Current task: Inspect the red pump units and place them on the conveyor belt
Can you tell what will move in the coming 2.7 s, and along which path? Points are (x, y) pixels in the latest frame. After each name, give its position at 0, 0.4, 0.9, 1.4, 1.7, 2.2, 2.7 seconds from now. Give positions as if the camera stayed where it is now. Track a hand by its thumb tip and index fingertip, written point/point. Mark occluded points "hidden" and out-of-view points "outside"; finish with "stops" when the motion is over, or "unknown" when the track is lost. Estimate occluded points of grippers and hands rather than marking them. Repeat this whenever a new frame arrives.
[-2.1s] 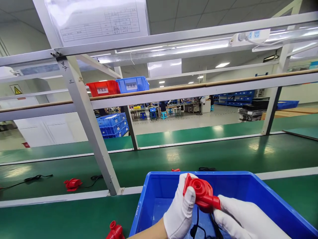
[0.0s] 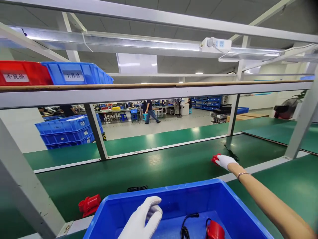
red pump with black cord: (216, 159) (200, 176) stops
red pump with black cord: outside outside outside outside (148, 230) outside outside
left hand: (161, 209)/(162, 203) (161, 211)/(163, 204) (165, 237)/(169, 223) outside/(174, 222) (143, 208)/(157, 204) (134, 210)/(155, 204) (131, 226)/(159, 195)
right hand: (214, 159)/(217, 159) (196, 155)/(200, 155) outside (169, 220)/(177, 224) (176, 198)/(177, 204) outside/(160, 220) outside/(167, 212)

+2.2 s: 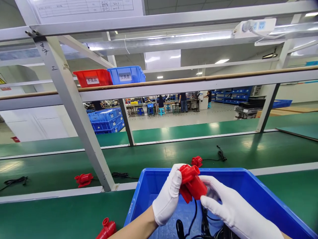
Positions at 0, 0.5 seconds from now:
red pump with black cord: (192, 183) (198, 188)
right hand: (198, 198)/(193, 183) (206, 202)/(200, 178)

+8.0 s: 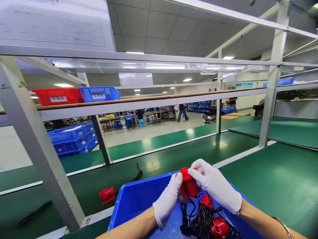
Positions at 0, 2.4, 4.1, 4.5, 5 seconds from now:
red pump with black cord: (189, 183) hidden (119, 175) stops
red pump with black cord: (206, 202) hidden (169, 182) (166, 193) (176, 170)

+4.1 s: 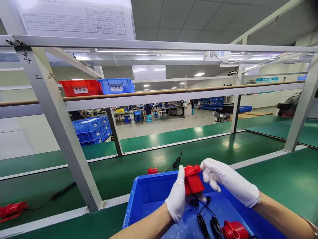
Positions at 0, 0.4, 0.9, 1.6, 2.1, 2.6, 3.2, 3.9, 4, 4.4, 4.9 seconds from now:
red pump with black cord: (193, 179) (192, 191) (202, 170) (215, 136) (147, 166) stops
red pump with black cord: (236, 230) (236, 230) (236, 230) (236, 230) (236, 230) (224, 218) (198, 192) (195, 174) (196, 177) (208, 192) (216, 170)
left hand: (180, 165)/(197, 173) (182, 166)/(206, 175) (196, 180)/(187, 160) (193, 173)/(192, 169) (194, 174)/(195, 171) (204, 186)/(202, 181) (185, 169)/(214, 192) (191, 173)/(189, 169) (202, 191)/(189, 171) (224, 237)/(196, 187) (207, 209)/(197, 182)
right hand: (205, 161)/(201, 172) (206, 168)/(208, 184) (206, 162)/(212, 176) (219, 143)/(221, 141) (210, 153)/(214, 152) (225, 210)/(220, 205) (209, 166)/(207, 175) (208, 186)/(215, 199) (207, 187)/(214, 196) (218, 203)/(216, 207) (227, 179)/(215, 174)

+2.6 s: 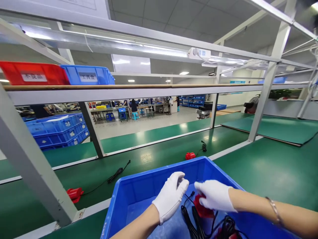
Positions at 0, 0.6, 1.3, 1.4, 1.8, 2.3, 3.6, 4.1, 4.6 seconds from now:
red pump with black cord: (204, 206) (180, 187) (177, 171) (177, 174) (187, 190) (196, 165) (216, 109) (203, 134) (196, 147)
left hand: (187, 180)/(185, 174) (169, 166)/(195, 184) (174, 170)/(173, 165) (184, 186)/(172, 167) (203, 228)/(178, 184) (189, 201)/(181, 176) unknown
right hand: (204, 198)/(201, 194) (190, 160)/(189, 169) (190, 180)/(195, 190) (188, 181)/(195, 188) (198, 196)/(197, 199) (206, 171)/(196, 167) (227, 105)/(223, 117) unknown

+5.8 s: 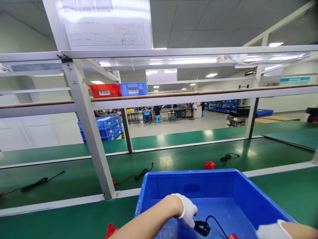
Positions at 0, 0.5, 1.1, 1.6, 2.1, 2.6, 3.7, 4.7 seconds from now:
red pump with black cord: (233, 237) (230, 232) (201, 180) (199, 187) (199, 192) (197, 192) (207, 194) (204, 183)
left hand: (194, 230)/(193, 220) (207, 232)/(202, 214) (194, 166)/(199, 171) (192, 165)/(210, 176) (194, 168)/(215, 181) (194, 168)/(218, 183) (206, 183)/(199, 159) outside/(202, 225)
right hand: outside outside (208, 166)/(214, 186) (207, 195)/(208, 204) (209, 206)/(210, 216) (211, 207)/(216, 217) (221, 209)/(220, 210) (218, 194)/(217, 194)

